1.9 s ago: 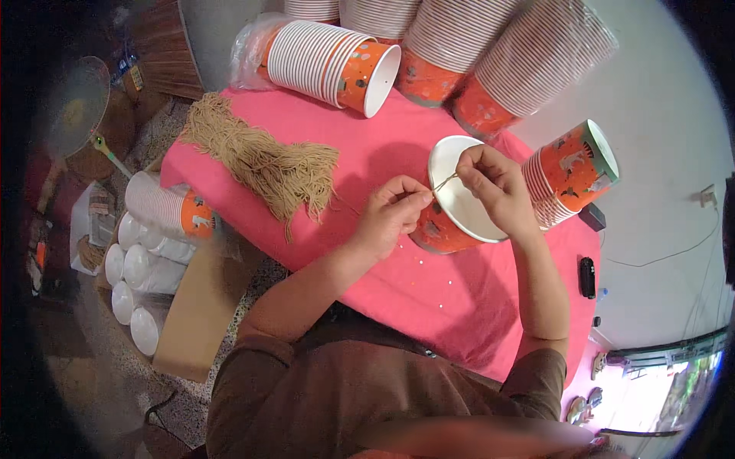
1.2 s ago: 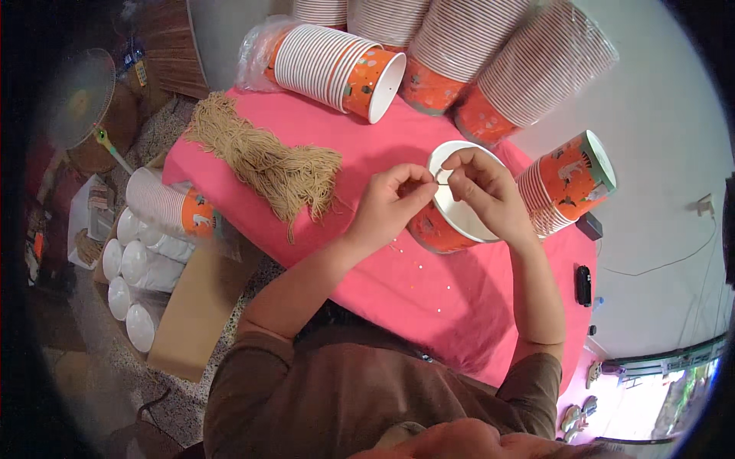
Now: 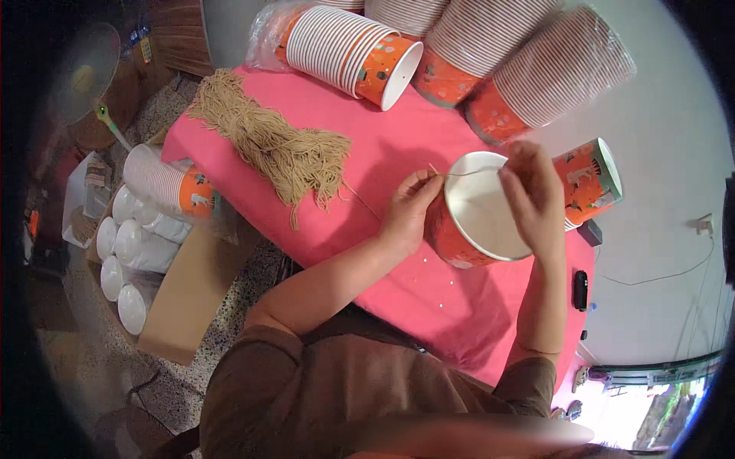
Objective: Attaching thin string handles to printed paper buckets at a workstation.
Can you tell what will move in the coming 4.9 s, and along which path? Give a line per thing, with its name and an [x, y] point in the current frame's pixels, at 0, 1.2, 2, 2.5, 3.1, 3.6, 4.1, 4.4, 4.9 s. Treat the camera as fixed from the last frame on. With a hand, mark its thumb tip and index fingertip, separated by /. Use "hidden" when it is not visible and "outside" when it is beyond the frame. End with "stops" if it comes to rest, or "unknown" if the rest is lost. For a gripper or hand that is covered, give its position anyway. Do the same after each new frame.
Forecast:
orange printed paper bucket: [480, 213] [504, 202] [503, 186] [508, 184] [510, 179] [515, 187] stops
thin tan string: [465, 173] [496, 199] [490, 198] [532, 204] [530, 204] [533, 211] [531, 206] [528, 208] [524, 210]
left hand: [435, 179]/[439, 178] [455, 206]/[460, 188] [469, 188]/[477, 182] [477, 192]/[486, 189] [485, 198]/[496, 193] [487, 194]/[490, 184] [485, 213]/[486, 218] stops
right hand: [505, 171]/[509, 151] [545, 190]/[551, 178] [507, 225]/[509, 209] [485, 242]/[489, 236] [496, 231]/[495, 225] [492, 236]/[495, 229] [488, 239]/[492, 233] [481, 250]/[487, 241] [476, 256]/[480, 246]

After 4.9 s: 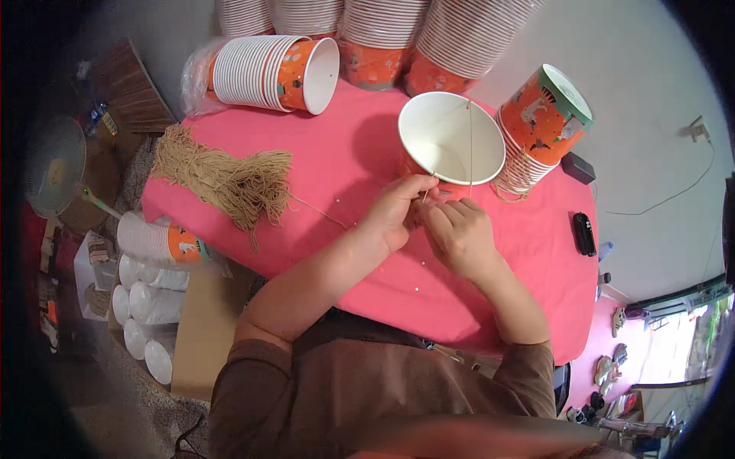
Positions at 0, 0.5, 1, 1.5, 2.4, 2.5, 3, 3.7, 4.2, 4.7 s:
orange printed paper bucket: [450, 146] [459, 150] [424, 144] [476, 166] [572, 83] [569, 88] [552, 109] [549, 109] stops
thin tan string: [471, 166] [489, 163] [431, 146] [501, 129] [576, 117] [573, 123] [549, 144] [541, 147] [540, 147] hidden
left hand: [429, 179]/[431, 184] [417, 147]/[431, 132] [364, 121]/[371, 114] [365, 136]/[373, 128] [371, 178]/[375, 175] stops
right hand: [432, 230]/[432, 218] [455, 212]/[457, 206] [466, 207]/[477, 175] [530, 140]/[531, 110] [631, 71]/[624, 83] [619, 74]/[614, 89] [598, 98]/[592, 107] [596, 100]/[590, 108] [594, 103]/[588, 111] [579, 144]/[570, 149]

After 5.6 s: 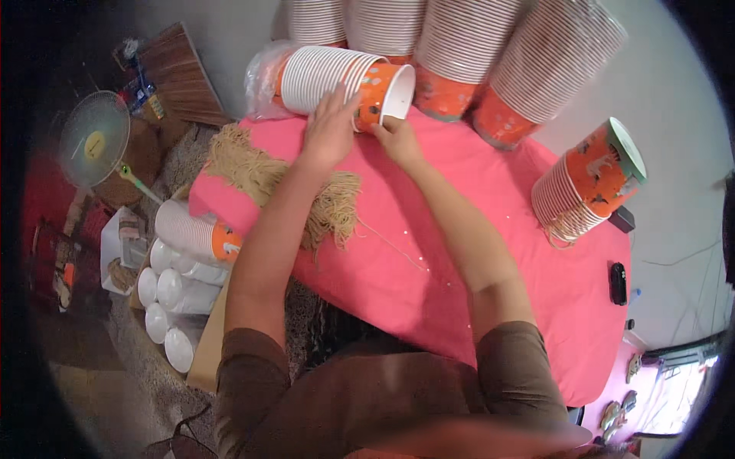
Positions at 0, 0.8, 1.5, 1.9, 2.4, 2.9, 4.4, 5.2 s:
orange printed paper bucket: [387, 98] [486, 202] [481, 206] stops
thin tan string: [390, 243] [363, 224] [380, 246] [376, 248] [458, 267] [464, 260] [488, 200] [466, 197]
left hand: [345, 120]/[354, 93] [415, 266]/[415, 259] [448, 280]/[449, 283] [450, 283]/[454, 284] [448, 271]/[448, 275] [454, 267]/[451, 261] [391, 217]/[401, 214] [408, 186]/[422, 185]
right hand: [372, 127]/[373, 125] [488, 239]/[489, 226] [460, 284]/[459, 270] [459, 285]/[463, 273] [459, 280]/[460, 265] [462, 269]/[474, 264] [621, 206]/[626, 205] [501, 219]/[500, 220]

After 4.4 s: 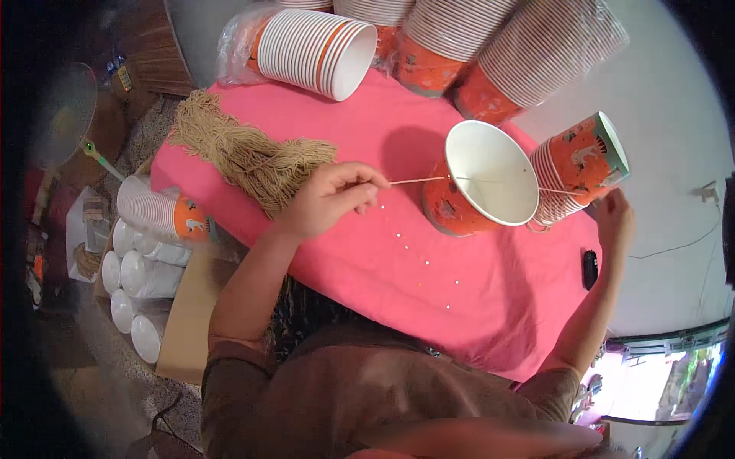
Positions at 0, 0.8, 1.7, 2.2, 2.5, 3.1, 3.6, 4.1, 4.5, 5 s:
thin tan string: [471, 179] [451, 176] [465, 178] [463, 198] [446, 200] [446, 204] [445, 206] [454, 199] [436, 168] [438, 169]
left hand: [372, 191]/[382, 188] [394, 159]/[407, 158] [416, 163]/[421, 155] [438, 167]/[444, 173] [423, 156]/[428, 164] [421, 169]/[428, 169] [426, 175]/[428, 168] [419, 166]/[419, 163] [416, 166]/[420, 167] [421, 168]/[425, 165]
right hand: [603, 197]/[608, 197] [488, 199]/[486, 200] [471, 163]/[456, 144] [450, 133]/[442, 115] [454, 171]/[450, 153] [445, 162]/[450, 158] [437, 167]/[445, 162] [438, 165]/[440, 171] [441, 173]/[438, 164] [446, 166]/[443, 163]

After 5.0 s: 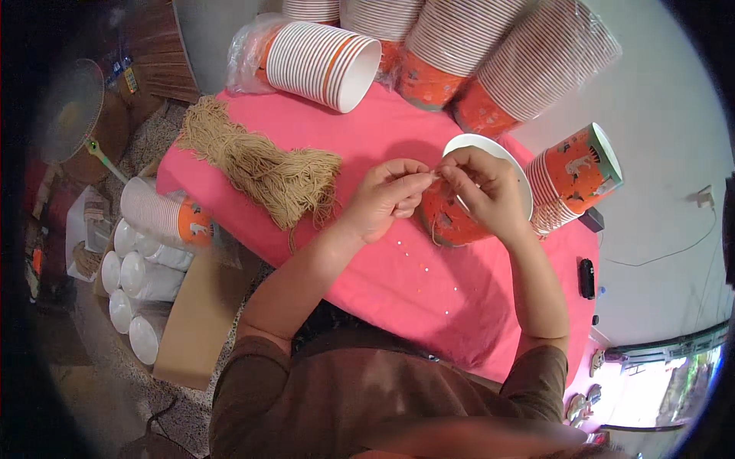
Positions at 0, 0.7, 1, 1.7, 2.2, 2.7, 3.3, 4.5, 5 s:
orange printed paper bucket: [469, 195] [469, 195] [469, 195] [469, 195] [469, 195] [486, 195] [479, 196] [500, 198] [500, 193]
thin tan string: [439, 178] [447, 183] [454, 189] [453, 202] [448, 212] [453, 210] [473, 224] [435, 238] [442, 235]
left hand: [423, 177]/[427, 175] [426, 176]/[432, 177] [430, 178]/[434, 179] [416, 192]/[419, 193] [437, 193]/[440, 195] [438, 206]/[440, 200] [448, 186]/[445, 183] [462, 180]/[459, 180] [460, 185]/[458, 181]
right hand: [446, 176]/[444, 172] [460, 160]/[457, 161] [467, 155]/[466, 153] [456, 186]/[457, 184] [458, 181]/[462, 182] [462, 217]/[465, 215] [490, 260]/[492, 263] [409, 302]/[418, 298] [423, 298]/[433, 293]

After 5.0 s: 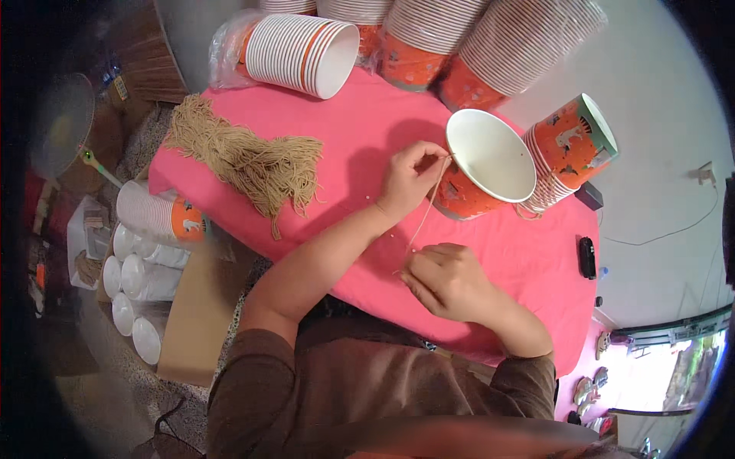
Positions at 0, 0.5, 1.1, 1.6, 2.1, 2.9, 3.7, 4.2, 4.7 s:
orange printed paper bucket: [482, 165] [488, 165] [485, 164] [456, 165] [456, 165] [456, 165] [437, 153] [470, 159] [479, 169]
thin tan string: [426, 213] [423, 219] [411, 209] [432, 168] [456, 142] [415, 137] [440, 147] [463, 159] [489, 152]
left hand: [444, 162]/[442, 158] [450, 160]/[447, 157] [432, 139]/[430, 137] [377, 119]/[377, 114] [442, 162]/[449, 148] [410, 179]/[413, 155] [397, 163]/[400, 146] [410, 216]/[425, 204] [409, 229]/[429, 215]
right hand: [407, 279]/[417, 273] [405, 285]/[414, 280] [399, 285]/[408, 284] [496, 208]/[489, 212] [488, 123]/[478, 124] [482, 164]/[487, 140] [479, 175]/[480, 169] [465, 211]/[466, 206] [459, 224]/[464, 218]

